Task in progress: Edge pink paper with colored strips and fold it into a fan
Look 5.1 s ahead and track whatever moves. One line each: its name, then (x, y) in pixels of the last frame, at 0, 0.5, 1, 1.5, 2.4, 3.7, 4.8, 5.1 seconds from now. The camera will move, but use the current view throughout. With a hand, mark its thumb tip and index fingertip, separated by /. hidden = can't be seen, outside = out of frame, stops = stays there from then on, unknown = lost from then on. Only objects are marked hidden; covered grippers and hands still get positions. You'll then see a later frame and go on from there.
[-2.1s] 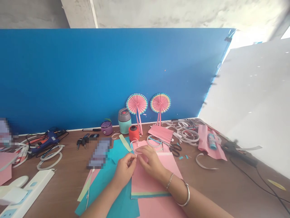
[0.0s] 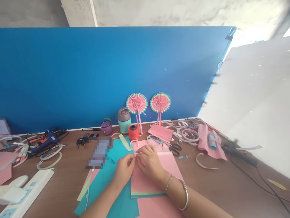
pink paper sheet with striped edge: (153, 178) (153, 178) (153, 172) (152, 175) (157, 183) stops
white tape backing strip: (163, 153) (163, 153) (151, 144) hidden hidden hidden hidden hidden
left hand: (136, 157)/(138, 163) (136, 157)/(138, 162) (134, 154)/(133, 160) (131, 156)/(129, 161) (134, 164)/(135, 157) stops
right hand: (139, 156)/(136, 159) (139, 156)/(136, 159) (156, 139)/(156, 141) (201, 125)/(201, 126) (168, 145)/(163, 146) (167, 148)/(161, 142) (166, 141)/(162, 139) (162, 144)/(159, 145)

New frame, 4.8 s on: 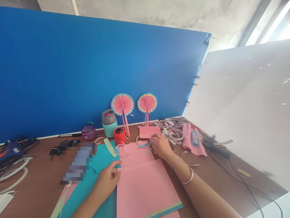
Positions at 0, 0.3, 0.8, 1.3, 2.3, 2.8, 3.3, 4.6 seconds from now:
thin teal paper strip: (145, 145) (143, 146) (140, 146) (130, 162) (126, 166) (128, 164) (123, 169) (122, 168)
left hand: (120, 171)/(122, 164) (120, 172)/(122, 164) (121, 175)/(123, 164) (122, 163)/(118, 176) (121, 167)/(121, 173) (117, 173)/(120, 176) (126, 193)/(129, 194) (127, 192)/(132, 185)
right hand: (153, 142)/(149, 140) (149, 145)/(146, 147) (146, 147)/(145, 150) (135, 161)/(134, 165) (134, 163)/(131, 166) (137, 163)/(135, 166) (131, 167)/(135, 166) (129, 166)/(132, 165)

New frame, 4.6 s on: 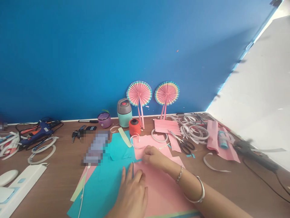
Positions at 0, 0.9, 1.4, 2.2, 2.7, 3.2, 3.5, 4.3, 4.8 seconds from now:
left hand: (143, 185)/(147, 178) (143, 187)/(146, 180) (142, 186)/(146, 179) (142, 187)/(146, 180) (143, 186)/(148, 183) (141, 181)/(147, 187) (141, 181)/(147, 187) (140, 182)/(148, 184) (140, 183)/(149, 184)
right hand: (145, 159)/(148, 159) (145, 159)/(147, 160) (144, 159)/(147, 160) (144, 159)/(147, 160) (144, 159)/(146, 160) (144, 159)/(146, 161) (144, 160)/(146, 162) (151, 159)/(155, 159) (152, 159)/(154, 159)

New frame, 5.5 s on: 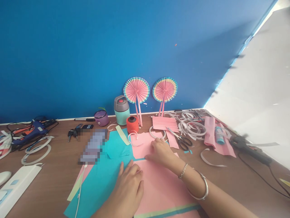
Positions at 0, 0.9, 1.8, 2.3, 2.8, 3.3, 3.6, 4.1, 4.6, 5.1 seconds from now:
thin teal paper strip: (140, 159) (146, 165) stops
black-handled scissors: (182, 141) (182, 141) (182, 141) (179, 137) (162, 134) (163, 140) (166, 140) (163, 142) (160, 154) (156, 156)
short pale green paper strip: (122, 135) (122, 135) (122, 135) (122, 135) (122, 135) (124, 139) (141, 126) (156, 144) (135, 136) (133, 133)
left hand: (138, 180)/(145, 183) (137, 166)/(142, 163) (129, 152)/(132, 149) (126, 151)/(128, 144) (125, 151)/(128, 143) (126, 148)/(128, 150) (140, 142)/(143, 139) (152, 149)/(152, 151) (138, 140)/(139, 143) (137, 139)/(136, 143)
right hand: (149, 156)/(153, 153) (155, 147)/(154, 150) (147, 170)/(146, 172) (187, 144)/(182, 139) (165, 140)/(163, 129) (162, 142)/(159, 135) (160, 138)/(160, 138) (158, 147)/(159, 140) (153, 158)/(155, 152) (151, 165)/(153, 157)

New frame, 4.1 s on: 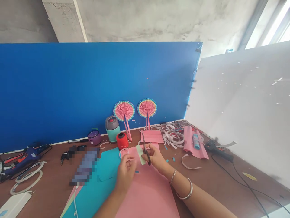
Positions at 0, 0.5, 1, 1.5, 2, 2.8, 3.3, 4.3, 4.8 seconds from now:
black-handled scissors: (145, 151) (142, 162) (139, 165) stops
short pale green paper strip: (141, 154) (123, 149) (120, 147) (121, 148) (122, 148) (120, 146) (120, 148) (120, 147) (122, 149)
left hand: (137, 160)/(138, 162) (124, 152)/(126, 156) stops
right hand: (142, 157)/(144, 151) (138, 166)/(140, 162) (137, 174)/(139, 167) stops

